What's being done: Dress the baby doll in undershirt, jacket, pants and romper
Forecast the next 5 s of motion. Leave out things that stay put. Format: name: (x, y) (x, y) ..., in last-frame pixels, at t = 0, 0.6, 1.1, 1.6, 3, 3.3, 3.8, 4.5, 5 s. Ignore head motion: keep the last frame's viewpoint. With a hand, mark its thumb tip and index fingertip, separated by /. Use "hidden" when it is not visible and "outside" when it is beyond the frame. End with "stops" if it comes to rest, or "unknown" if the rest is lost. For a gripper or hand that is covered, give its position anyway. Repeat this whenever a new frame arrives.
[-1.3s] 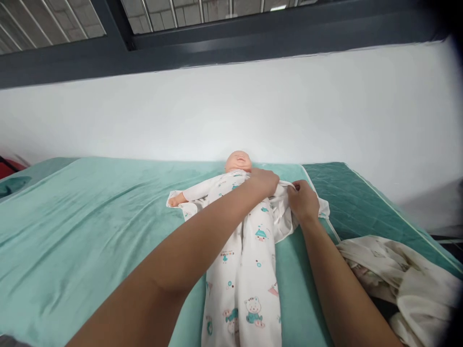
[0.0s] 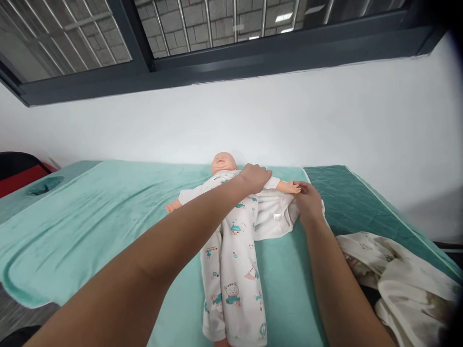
baby doll: (225, 183) (241, 193) (241, 193) (241, 193) (241, 193) (241, 193) (242, 185) (234, 201) (234, 201)
white printed baby jacket: (275, 212) (265, 223) stops
white printed baby pants: (231, 255) (231, 255) (231, 255) (236, 254) (240, 273) (240, 275) (240, 245) (240, 255) (240, 259)
left hand: (261, 185)/(265, 178) (239, 185)/(241, 181) (225, 194)/(224, 184) (226, 195)/(223, 195) (208, 225)/(211, 229) (214, 233)/(210, 227) (223, 206)/(219, 201) (223, 248)/(216, 237) (221, 246)/(217, 239)
right hand: (295, 190)/(296, 183) (260, 189)/(263, 179) (240, 201)/(244, 184) (238, 204)/(240, 187) (254, 235)/(257, 224) (254, 230)/(266, 237) (250, 218)/(260, 216) (252, 227)/(259, 224) (242, 258)/(249, 243)

